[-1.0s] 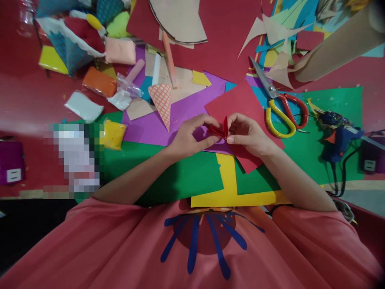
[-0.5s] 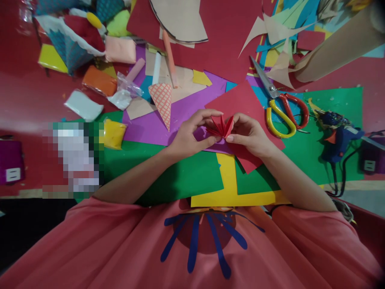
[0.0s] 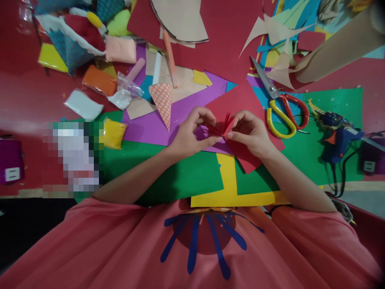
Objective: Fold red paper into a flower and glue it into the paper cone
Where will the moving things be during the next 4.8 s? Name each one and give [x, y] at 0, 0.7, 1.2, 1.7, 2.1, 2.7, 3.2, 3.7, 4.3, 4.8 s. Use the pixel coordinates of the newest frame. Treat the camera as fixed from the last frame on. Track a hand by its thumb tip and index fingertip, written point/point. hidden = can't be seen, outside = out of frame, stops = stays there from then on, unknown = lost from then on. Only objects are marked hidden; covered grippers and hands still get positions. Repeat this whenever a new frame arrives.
left hand: [222, 140]/[215, 122] [219, 134]/[220, 128] [222, 131]/[220, 129] [224, 136]/[216, 128] [219, 132]/[216, 128] [215, 132]/[217, 130] [224, 130]/[217, 126] [226, 131]/[210, 137] [225, 126]/[207, 135] [221, 134]/[225, 121]
right hand: [224, 137]/[232, 126] [223, 132]/[218, 128] [220, 132]/[220, 134] [222, 132]/[218, 115] [219, 137]/[216, 120] [221, 134]/[221, 127] [224, 131]/[229, 131] [221, 134]/[225, 140] [223, 133]/[225, 121] [223, 132]/[223, 123]

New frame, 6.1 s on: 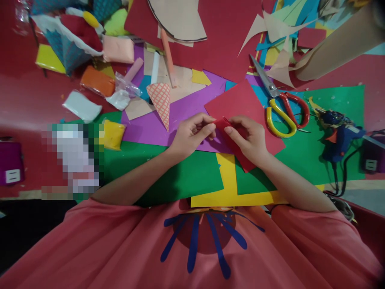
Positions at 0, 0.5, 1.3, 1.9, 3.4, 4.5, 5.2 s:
small folded red paper: [222, 124] [220, 125] [221, 120] [223, 119] [216, 128] [219, 133] [223, 121]
left hand: [219, 124]/[215, 128] [219, 122]/[212, 128] [218, 124]/[217, 118] [214, 128]/[216, 114] [207, 126]/[209, 129] [220, 136]/[208, 143] [223, 127]/[214, 138]
right hand: [223, 129]/[222, 127] [219, 134]/[220, 122] [230, 123]/[230, 120] [230, 122]/[233, 117] [217, 138]/[213, 124] [218, 136]/[217, 142] [227, 132]/[222, 122]

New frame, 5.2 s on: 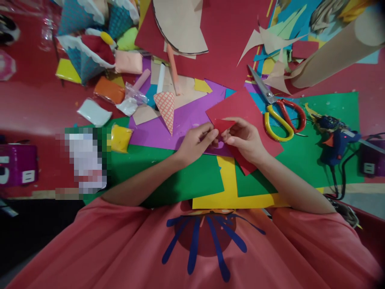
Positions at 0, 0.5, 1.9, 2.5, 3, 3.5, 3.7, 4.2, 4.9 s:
small folded red paper: [223, 126] [226, 126] [222, 134] [222, 133] stops
orange marker pen: [173, 69] [170, 68] [239, 128] [238, 127] [228, 119] [230, 118] [230, 121] [224, 127] [219, 132]
left hand: [223, 131]/[215, 142] [193, 105]/[189, 92] [220, 133]/[222, 126] [219, 131]/[222, 129] [214, 125]/[212, 124] [215, 124]/[210, 121] [219, 127]/[213, 124] [219, 131]/[216, 131] [216, 132]/[216, 133]
right hand: [227, 137]/[222, 127] [228, 125]/[225, 131] [224, 131]/[220, 135] [225, 130]/[220, 135] [220, 135]/[220, 130] [228, 132]/[217, 128] [228, 133]/[219, 131] [225, 133]/[221, 132] [222, 136]/[220, 132]

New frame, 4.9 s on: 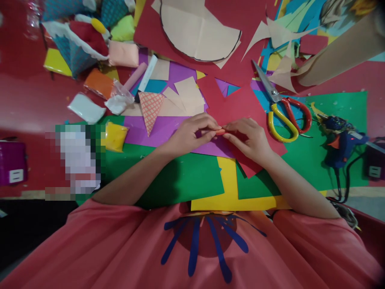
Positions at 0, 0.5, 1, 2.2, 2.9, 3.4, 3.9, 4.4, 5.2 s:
orange marker pen: [220, 132] [217, 133] [219, 133] [224, 135] [226, 138] [226, 139] [229, 139] [227, 138] [229, 135]
left hand: [217, 132]/[217, 133] [220, 137]/[217, 133] [220, 136]/[217, 134] [222, 137]/[218, 137] [220, 143]/[222, 143] [220, 143]/[220, 145] [216, 140]/[214, 133] [219, 140]/[214, 135] [217, 135]/[208, 125]
right hand: [223, 135]/[221, 132] [223, 136]/[219, 134] [223, 135]/[220, 133] [221, 138]/[223, 139] [221, 141]/[219, 139] [221, 142]/[219, 144] [218, 145]/[214, 136] [220, 141]/[217, 145] [230, 130]/[227, 139]

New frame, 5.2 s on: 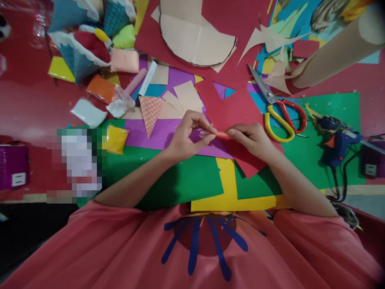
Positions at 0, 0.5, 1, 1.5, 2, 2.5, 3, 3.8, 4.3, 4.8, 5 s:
orange marker pen: [226, 136] [236, 93] [226, 89] stops
left hand: [215, 136]/[206, 127] [211, 131]/[201, 123] [216, 142]/[210, 139] [211, 126]/[210, 130] [220, 127]/[217, 131] [223, 135]/[220, 135] [224, 141]/[221, 138] [225, 139]/[220, 139] [223, 136]/[219, 133] [222, 135]/[221, 128] [222, 140]/[222, 130]
right hand: [227, 131]/[225, 140] [249, 109]/[244, 93] [215, 141]/[211, 137] [216, 143]/[214, 134] [220, 142]/[217, 136] [222, 141]/[222, 142] [221, 139]/[223, 143] [222, 141]/[224, 144] [221, 141]/[224, 138] [227, 133]/[228, 128] [227, 132]/[227, 129]

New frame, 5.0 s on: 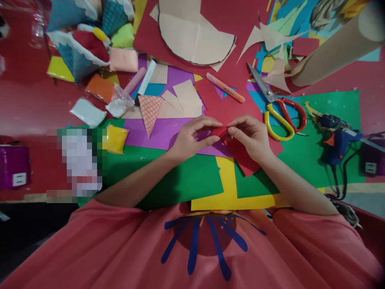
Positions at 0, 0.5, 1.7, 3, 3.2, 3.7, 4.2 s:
small folded red paper: [221, 132] [220, 131] [216, 134] [218, 133] [220, 135] [222, 138] [223, 143]
left hand: [222, 138]/[221, 128] [220, 132]/[216, 131] [223, 142]/[219, 120] [219, 134]/[223, 122] [219, 133]/[224, 122] [217, 135]/[224, 128] [221, 142]/[222, 136]
right hand: [227, 131]/[227, 128] [226, 134]/[221, 128] [223, 132]/[226, 135] [224, 134]/[227, 138] [226, 136]/[229, 140] [228, 137]/[232, 141] [229, 139]/[231, 143]

